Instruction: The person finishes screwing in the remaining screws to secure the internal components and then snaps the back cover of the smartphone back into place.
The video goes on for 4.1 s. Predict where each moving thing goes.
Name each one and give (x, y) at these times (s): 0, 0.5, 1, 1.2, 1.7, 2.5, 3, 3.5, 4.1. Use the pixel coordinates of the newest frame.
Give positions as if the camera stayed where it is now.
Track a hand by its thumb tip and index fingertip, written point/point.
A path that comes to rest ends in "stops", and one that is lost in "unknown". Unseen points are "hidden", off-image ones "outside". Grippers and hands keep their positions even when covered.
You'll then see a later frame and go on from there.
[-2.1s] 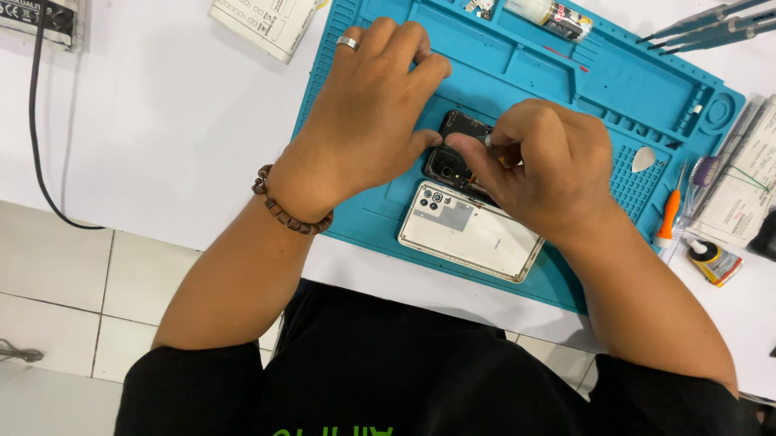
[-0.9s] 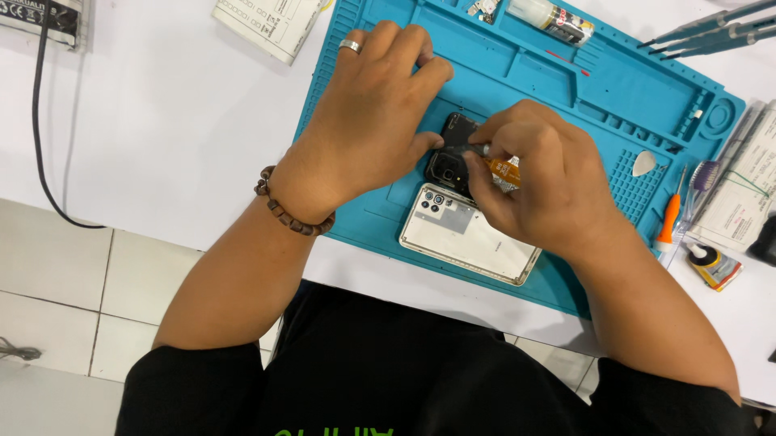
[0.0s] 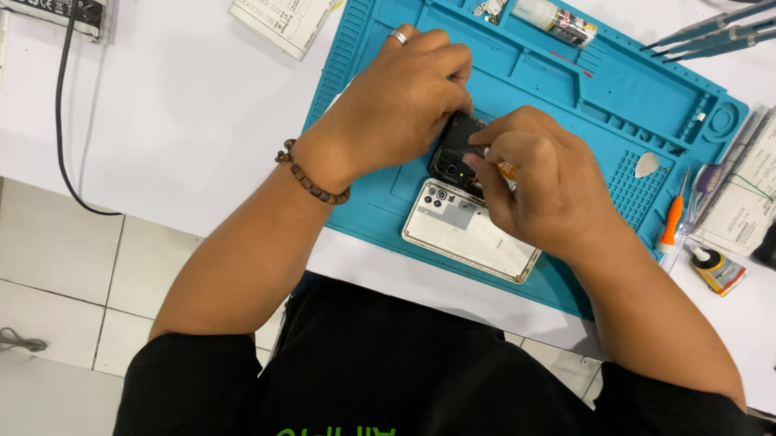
silver precision screwdriver: (489, 151) (596, 100) (539, 90) (545, 88) (559, 87) (610, 79) (616, 91) (666, 134) (523, 166)
left hand: (452, 99)/(447, 129) (445, 87)/(436, 122) (459, 85)/(461, 102) (456, 107)/(465, 98) (469, 99)/(464, 102) (498, 92)/(475, 102) (524, 100)/(499, 105) (538, 146)/(529, 111) (448, 152)/(469, 134)
right hand: (473, 154)/(498, 154) (562, 95)/(628, 83) (512, 95)/(556, 81) (524, 91)/(567, 78) (538, 85)/(592, 80) (591, 70)/(664, 68) (590, 103)/(652, 98) (623, 136)/(686, 130) (498, 168)/(536, 159)

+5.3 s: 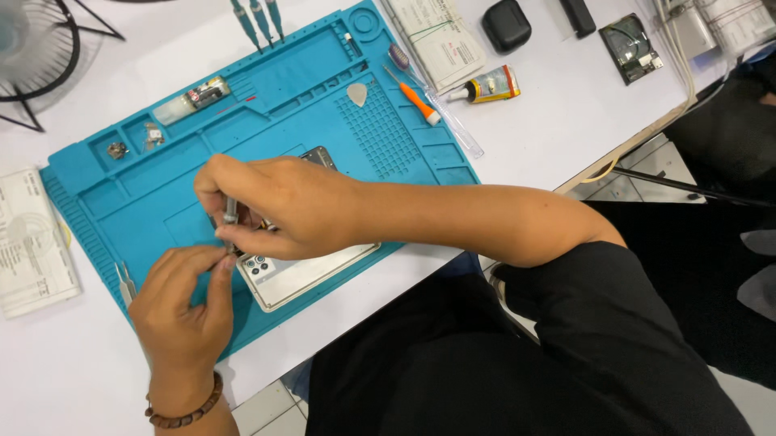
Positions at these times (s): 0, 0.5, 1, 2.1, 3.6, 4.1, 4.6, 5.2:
silver precision screwdriver: (230, 212) (229, 198) (228, 184) (357, 119) stops
black smartphone body: (289, 206) (289, 206) (289, 206) (289, 206) hidden hidden (267, 177) (281, 205)
white phone back cover: (308, 266) (308, 266) (308, 266) (352, 228) (314, 169) (326, 165) (345, 180) (354, 196)
left hand: (228, 254)/(229, 257) (192, 249)/(201, 251) (149, 266)/(153, 250) (243, 298)/(224, 299) outside (234, 231)/(196, 198) (213, 219)/(204, 211) (239, 232)/(236, 222)
right hand: (225, 235)/(218, 215) (195, 224)/(196, 196) (190, 214)/(196, 183) (355, 123)/(351, 117) unknown

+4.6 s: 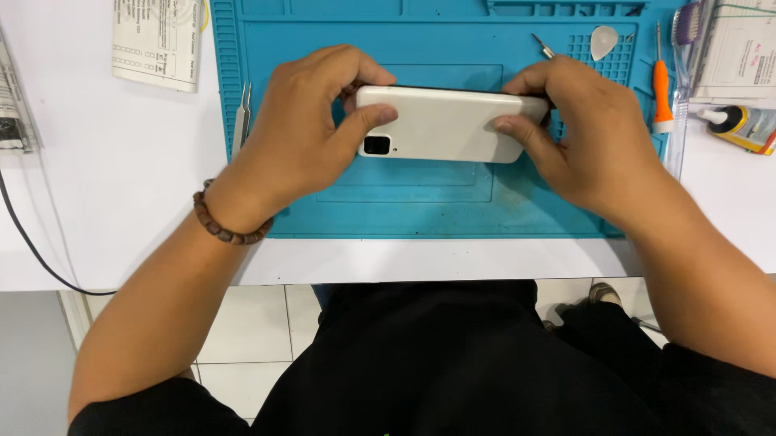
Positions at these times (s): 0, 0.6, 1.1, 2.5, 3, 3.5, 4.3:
black smartphone body: (451, 92) (457, 134) (548, 144) (526, 163) (522, 158) (541, 149) (585, 181)
white phone back cover: (449, 125) (447, 146) (483, 140) (425, 152) (419, 155) (414, 146) (446, 151)
left hand: (392, 109)/(389, 94) (427, 146)/(424, 131) (510, 145)/(504, 134) (517, 170)/(506, 158) (502, 163)/(491, 156) (458, 146)/(450, 139) (532, 174)/(523, 160)
right hand: (500, 122)/(511, 97) (511, 143)/(515, 129) (566, 154)/(568, 132) (505, 173)/(516, 155) (558, 166)/(557, 160) (601, 189)/(600, 144) (539, 214)/(558, 154)

